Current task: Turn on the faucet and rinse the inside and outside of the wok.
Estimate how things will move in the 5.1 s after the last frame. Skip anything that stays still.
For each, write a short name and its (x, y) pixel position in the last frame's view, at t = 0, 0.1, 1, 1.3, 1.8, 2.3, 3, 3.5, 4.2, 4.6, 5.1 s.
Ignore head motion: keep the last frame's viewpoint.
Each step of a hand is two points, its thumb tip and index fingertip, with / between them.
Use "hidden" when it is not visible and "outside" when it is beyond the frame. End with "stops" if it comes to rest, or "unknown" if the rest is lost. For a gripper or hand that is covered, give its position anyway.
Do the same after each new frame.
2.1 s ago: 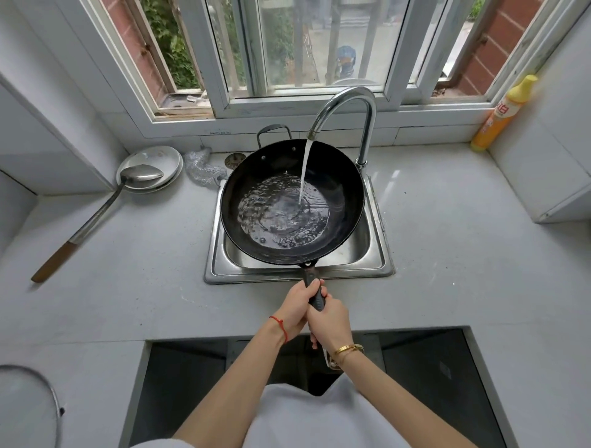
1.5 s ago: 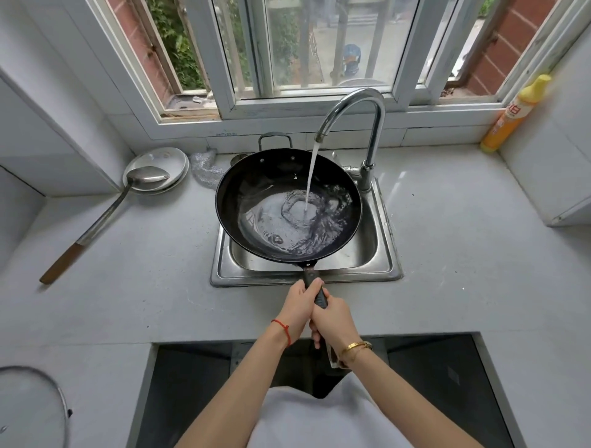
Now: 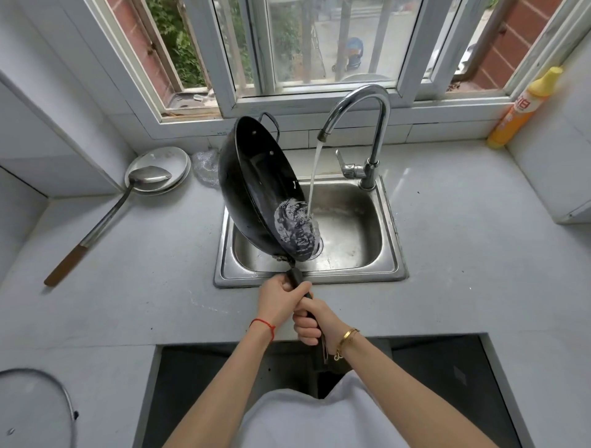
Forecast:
black wok: (265, 191) (261, 187) (253, 181) (253, 183) (256, 186) (278, 188) (289, 199) (311, 192) (307, 184) (304, 187) (302, 190)
left hand: (309, 284)/(296, 294) (305, 281)/(296, 290) (297, 270)/(287, 278) (298, 269)/(293, 279) (298, 270)/(304, 273) (311, 276)/(312, 278) (312, 281)/(309, 280) (332, 273)/(327, 272) (329, 261)/(324, 262) (323, 264)/(320, 266) (321, 267)/(315, 271)
right hand: (290, 305)/(309, 314) (286, 302)/(306, 312) (277, 290)/(297, 301) (281, 293)/(300, 302) (286, 293)/(301, 305) (299, 294)/(301, 307) (297, 303)/(299, 312) (312, 294)/(316, 304) (310, 283)/(315, 294) (305, 286)/(309, 297) (301, 288)/(304, 301)

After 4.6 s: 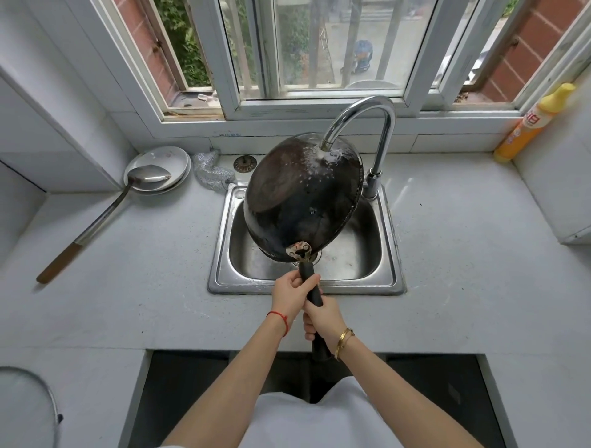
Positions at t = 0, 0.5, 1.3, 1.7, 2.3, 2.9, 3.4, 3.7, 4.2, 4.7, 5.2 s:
black wok: (303, 196) (300, 199) (302, 209) (309, 213) (299, 202) (304, 195) (301, 198) (303, 204) (308, 206) (299, 207) (275, 202)
left hand: (318, 276)/(315, 278) (316, 280)/(311, 282) (318, 291)/(312, 292) (323, 295)/(317, 297) (318, 281)/(312, 284) (323, 274)/(317, 274) (320, 278)/(315, 281) (320, 283)/(315, 286) (322, 284)/(317, 288) (314, 287)/(311, 289) (300, 284)/(300, 285)
right hand: (299, 298)/(303, 309) (295, 300)/(298, 313) (296, 310)/(297, 324) (301, 316)/(300, 327) (296, 303)/(300, 315) (302, 295)/(306, 306) (299, 298)/(303, 312) (300, 305)/(302, 318) (300, 306)/(303, 318) (295, 307)/(297, 321) (286, 306)/(287, 316)

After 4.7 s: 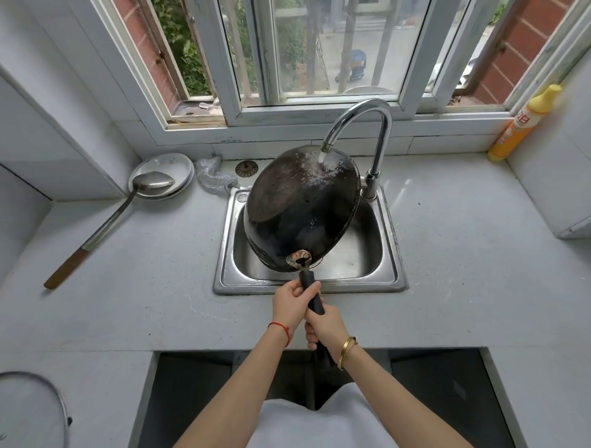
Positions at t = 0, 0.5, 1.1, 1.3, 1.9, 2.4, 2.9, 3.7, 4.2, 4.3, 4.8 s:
black wok: (302, 207) (278, 202) (271, 184) (268, 182) (293, 192) (301, 200) (288, 212) (289, 215) (294, 219) (293, 219) (292, 224)
left hand: (319, 284)/(316, 286) (304, 281)/(305, 283) (307, 268)/(313, 270) (311, 267)/(318, 268) (328, 279)/(333, 277) (329, 288)/(332, 279) (313, 294)/(323, 288) (312, 304)/(316, 295) (309, 309)/(312, 302) (309, 310)/(314, 303) (308, 317)/(314, 311)
right hand: (300, 304)/(303, 317) (291, 303)/(293, 314) (302, 293)/(301, 300) (307, 292)/(306, 300) (318, 299)/(322, 303) (321, 302)/(327, 309) (304, 307)/(303, 314) (302, 312)/(300, 321) (299, 318)/(298, 327) (299, 318)/(298, 327) (300, 324)/(299, 335)

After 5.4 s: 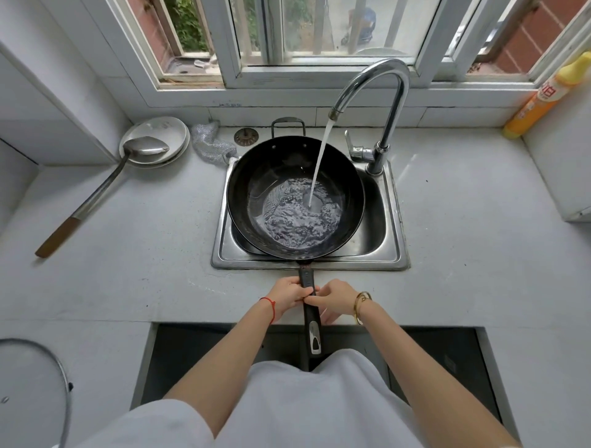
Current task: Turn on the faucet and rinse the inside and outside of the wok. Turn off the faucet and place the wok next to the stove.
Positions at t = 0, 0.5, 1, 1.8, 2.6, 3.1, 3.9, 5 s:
black wok: (295, 199) (296, 199) (296, 199) (298, 198) (299, 198) (297, 197) (296, 199) (275, 191)
right hand: (307, 300)/(315, 309) (312, 297)/(317, 302) (334, 244)/(328, 254) (363, 148)/(340, 152) (372, 144)/(356, 145) (364, 166)/(345, 169) (300, 304)/(302, 312) (301, 302)/(303, 313)

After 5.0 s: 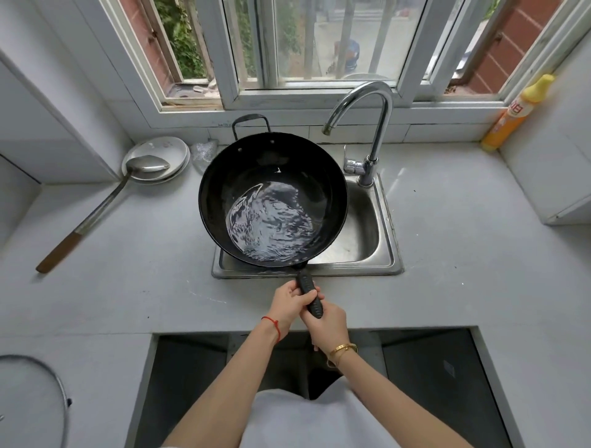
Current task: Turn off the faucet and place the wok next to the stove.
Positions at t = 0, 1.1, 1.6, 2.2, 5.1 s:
black wok: (273, 200) (290, 193) (279, 189) (279, 187) (268, 126)
left hand: (315, 296)/(316, 287) (329, 287)/(328, 280) (319, 283)/(316, 279) (307, 283)/(302, 288) (285, 243)/(288, 238)
right hand: (301, 305)/(304, 316) (313, 297)/(314, 306) (303, 299)/(306, 310) (292, 301)/(293, 314) unknown

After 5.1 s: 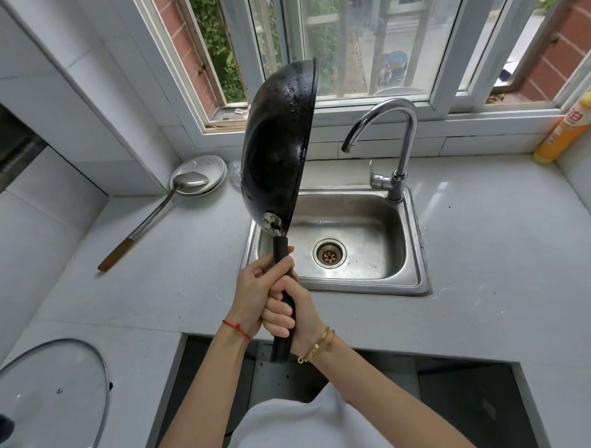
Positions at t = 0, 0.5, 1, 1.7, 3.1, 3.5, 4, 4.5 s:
black wok: (279, 148) (283, 150) (288, 150) (254, 160) (297, 151) (558, 277) outside hidden
left hand: (291, 257)/(297, 252) (297, 259)/(301, 252) (304, 258)/(307, 255) (285, 262)/(297, 259) (300, 331)/(320, 315) outside outside outside

